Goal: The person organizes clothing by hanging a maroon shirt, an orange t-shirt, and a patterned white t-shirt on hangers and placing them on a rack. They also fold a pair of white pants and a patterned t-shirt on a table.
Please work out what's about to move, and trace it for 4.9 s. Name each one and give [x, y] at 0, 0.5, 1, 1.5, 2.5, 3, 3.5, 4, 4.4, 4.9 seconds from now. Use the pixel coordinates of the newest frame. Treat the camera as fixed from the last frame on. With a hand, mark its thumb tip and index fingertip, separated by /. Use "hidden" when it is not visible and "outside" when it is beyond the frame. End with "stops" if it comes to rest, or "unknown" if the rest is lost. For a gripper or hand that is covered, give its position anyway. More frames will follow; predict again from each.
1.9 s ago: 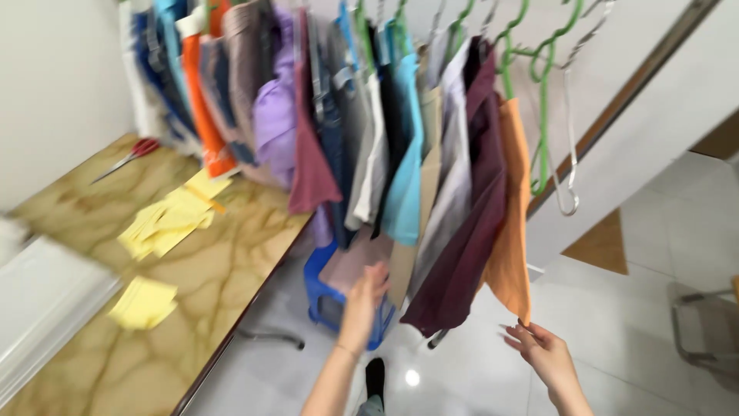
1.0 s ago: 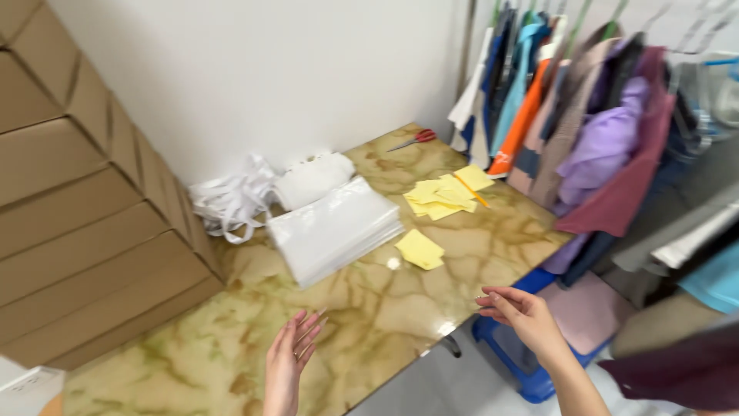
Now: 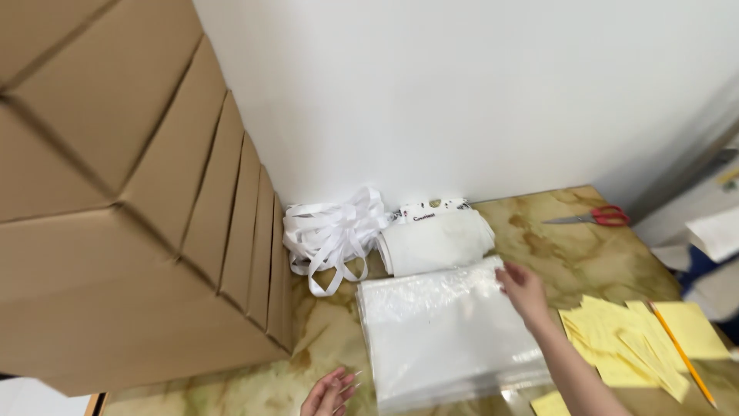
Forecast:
white pants: [436, 243] [435, 241] [439, 254] outside hidden hidden hidden outside hidden hidden
left hand: [336, 377]/[344, 370] [348, 364]/[354, 356] [389, 356]/[400, 355] outside/[406, 376] unknown
right hand: [497, 269]/[502, 264] [455, 217]/[473, 232] [469, 250]/[500, 233] outside unknown

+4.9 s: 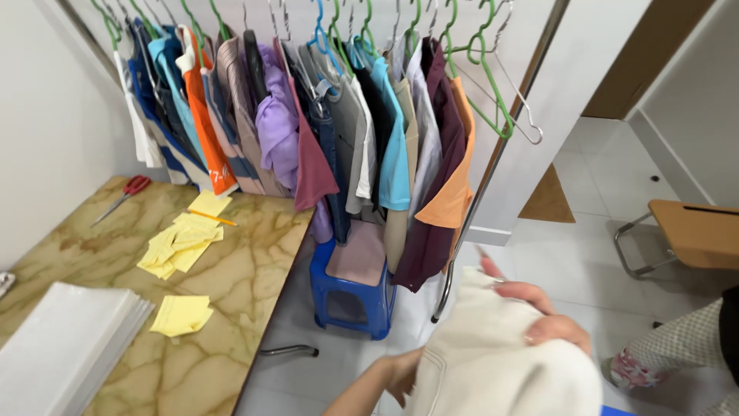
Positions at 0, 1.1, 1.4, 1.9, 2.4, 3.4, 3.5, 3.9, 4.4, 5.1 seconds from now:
white pants: [502, 364] [391, 319] [395, 317] [362, 316] [383, 336] [456, 340] [446, 334] [441, 211] [443, 180] [412, 242]
white wire hanger: [512, 92] [512, 92] [512, 92] [512, 92] [512, 92] [512, 92] [512, 92] [512, 92] [517, 71] [618, 273]
left hand: [427, 329]/[422, 367] [471, 283]/[452, 269] [328, 300]/[334, 281] [332, 305]/[348, 298] [320, 255]/[308, 271] [414, 329]/[428, 287] [412, 308]/[439, 273] [426, 190]/[418, 202] [425, 176]/[420, 183] [396, 193]/[382, 206]
right hand: [538, 405]/[527, 386] [454, 282]/[448, 235] [440, 274]/[440, 249] [386, 294]/[407, 249] [468, 346]/[466, 364] [460, 278]/[450, 275] [477, 269]/[464, 267] [560, 114]/[564, 111] [529, 110]/[523, 101] [668, 352]/[659, 317]

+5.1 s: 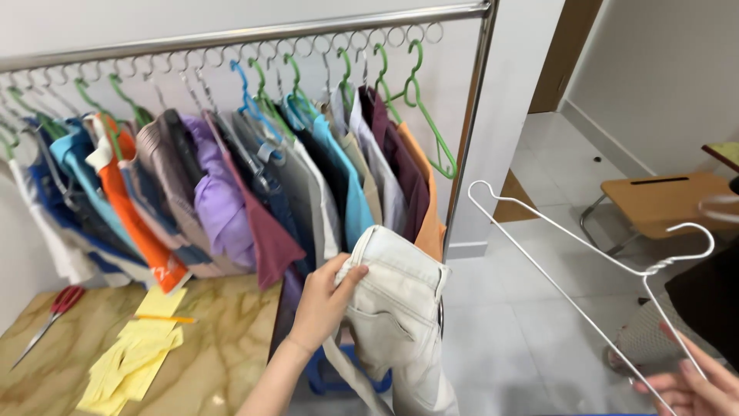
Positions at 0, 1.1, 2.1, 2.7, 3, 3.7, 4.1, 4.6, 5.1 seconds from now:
white pants: [395, 318] outside outside outside outside outside outside outside outside
white wire hanger: [612, 295] [449, 393] outside outside outside outside outside outside outside
left hand: [365, 265]/[353, 282] [294, 398]/[219, 342] outside outside outside outside outside outside outside
right hand: [681, 362]/[659, 322] [517, 404]/[477, 377] outside outside outside outside [311, 413]/[304, 412] [350, 385]/[343, 392] [356, 393]/[353, 389]

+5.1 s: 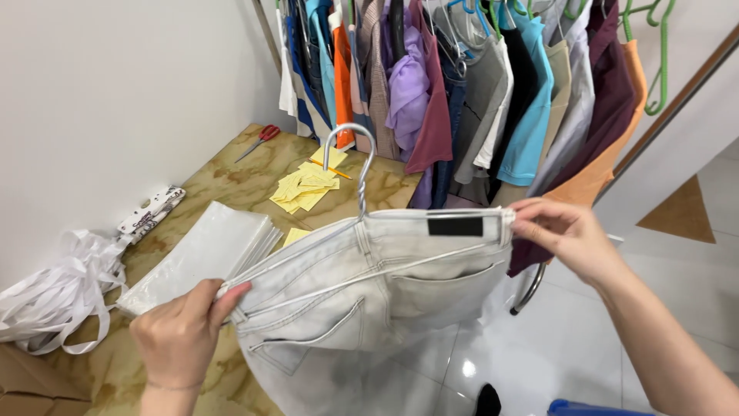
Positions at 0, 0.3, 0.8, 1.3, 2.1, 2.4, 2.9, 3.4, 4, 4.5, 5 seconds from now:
white pants: [369, 300] [437, 307] [632, 332] [671, 262] [613, 122] [619, 55] [605, 65] hidden hidden hidden hidden
white wire hanger: [367, 240] [488, 243] outside outside [670, 41] outside [627, 29] hidden hidden hidden hidden
left hand: [253, 295]/[220, 301] [357, 253]/[340, 245] [580, 170]/[570, 152] [682, 132]/[631, 120] [633, 115]/[624, 118] [636, 77]/[639, 79] [617, 108]/[602, 107] [416, 195]/[415, 189] [173, 351]/[182, 337] [174, 312]/[182, 309] [216, 328]/[213, 325]
right hand: [518, 223]/[516, 219] [541, 251]/[536, 227] outside outside [653, 101]/[651, 98] [638, 33]/[642, 31] [605, 70]/[613, 61] [491, 113]/[490, 108] [258, 236]/[250, 235] [216, 192]/[221, 195] [166, 192]/[176, 196]

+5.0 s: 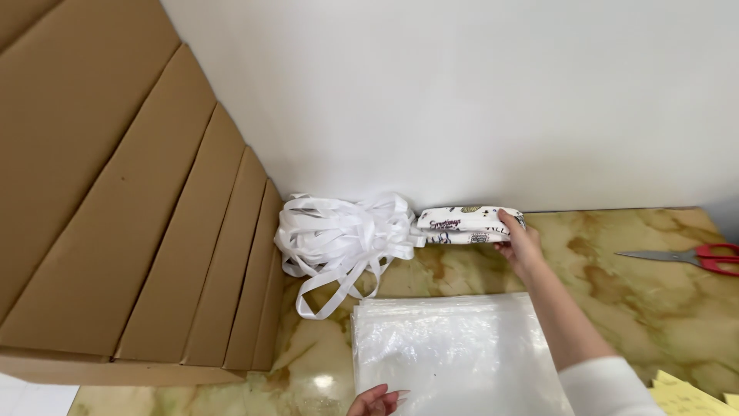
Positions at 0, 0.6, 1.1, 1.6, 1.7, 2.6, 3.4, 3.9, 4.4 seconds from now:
patterned white t-shirt: [468, 225] outside hidden hidden hidden hidden hidden hidden hidden
left hand: [386, 408]/[386, 387] outside unknown
right hand: [497, 211]/[500, 219] outside unknown

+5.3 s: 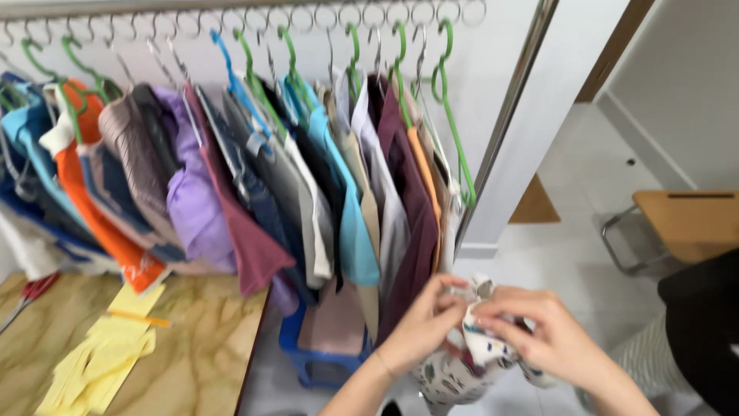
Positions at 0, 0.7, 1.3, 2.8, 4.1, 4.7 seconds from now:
patterned white t-shirt: [476, 347] [449, 250] [406, 233] outside outside [530, 281]
green plastic hanger: [453, 127] [453, 127] [466, 115] [612, 397] outside [548, 198]
left hand: [467, 305]/[468, 289] [428, 190]/[418, 202] [382, 177]/[400, 168] outside/[546, 355] [511, 364]/[488, 341] [495, 226]/[475, 224]
right hand: [481, 323]/[471, 323] [490, 226]/[476, 229] [473, 158]/[469, 138] outside/[623, 411] outside [577, 268]/[557, 256]

